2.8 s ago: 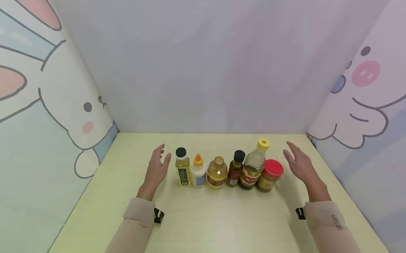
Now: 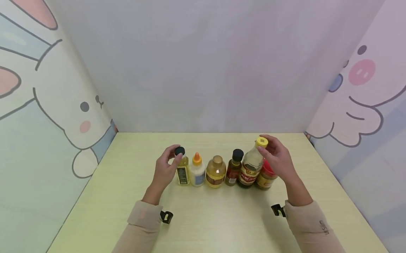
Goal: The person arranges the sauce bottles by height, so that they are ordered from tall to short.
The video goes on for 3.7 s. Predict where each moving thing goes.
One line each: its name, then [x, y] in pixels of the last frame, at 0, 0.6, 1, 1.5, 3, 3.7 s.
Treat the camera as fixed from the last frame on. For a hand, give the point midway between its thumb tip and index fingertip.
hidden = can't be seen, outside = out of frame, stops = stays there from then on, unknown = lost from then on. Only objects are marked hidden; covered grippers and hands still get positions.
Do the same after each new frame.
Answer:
tall vinegar bottle with yellow cap: [251, 165] [252, 165] [252, 165] [252, 161] [245, 148] [236, 142]
right hand: [261, 142] [261, 142] [261, 142] [261, 137] [250, 124] [241, 119]

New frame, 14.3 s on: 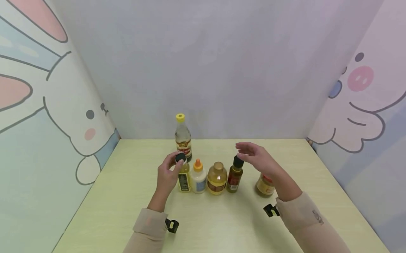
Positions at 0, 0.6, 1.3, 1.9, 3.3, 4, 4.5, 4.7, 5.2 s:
yellow oil bottle with dark cap: [183, 176] [183, 176] [183, 174] [183, 174] [190, 154] [195, 148] [197, 146] stops
left hand: [180, 159] [180, 158] [182, 158] [181, 156] [189, 137] [195, 131] [197, 128] stops
right hand: [238, 151] [239, 161] stops

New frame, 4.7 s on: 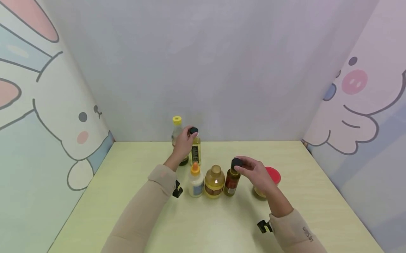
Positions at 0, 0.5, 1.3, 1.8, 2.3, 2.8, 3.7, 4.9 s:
left hand: [195, 130] [194, 128] [194, 127] [193, 127] [193, 130] [192, 134] [191, 143] [192, 158]

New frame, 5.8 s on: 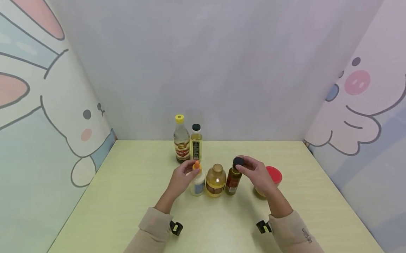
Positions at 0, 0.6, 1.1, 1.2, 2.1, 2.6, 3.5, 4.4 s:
small dark bottle with red label and black cap: [234, 178] [234, 177] [233, 177] [233, 176] [231, 167] [228, 161] [221, 154] [214, 149]
right hand: [238, 164] [237, 164] [236, 162] [236, 162] [235, 151] [231, 145] [222, 140] [214, 134]

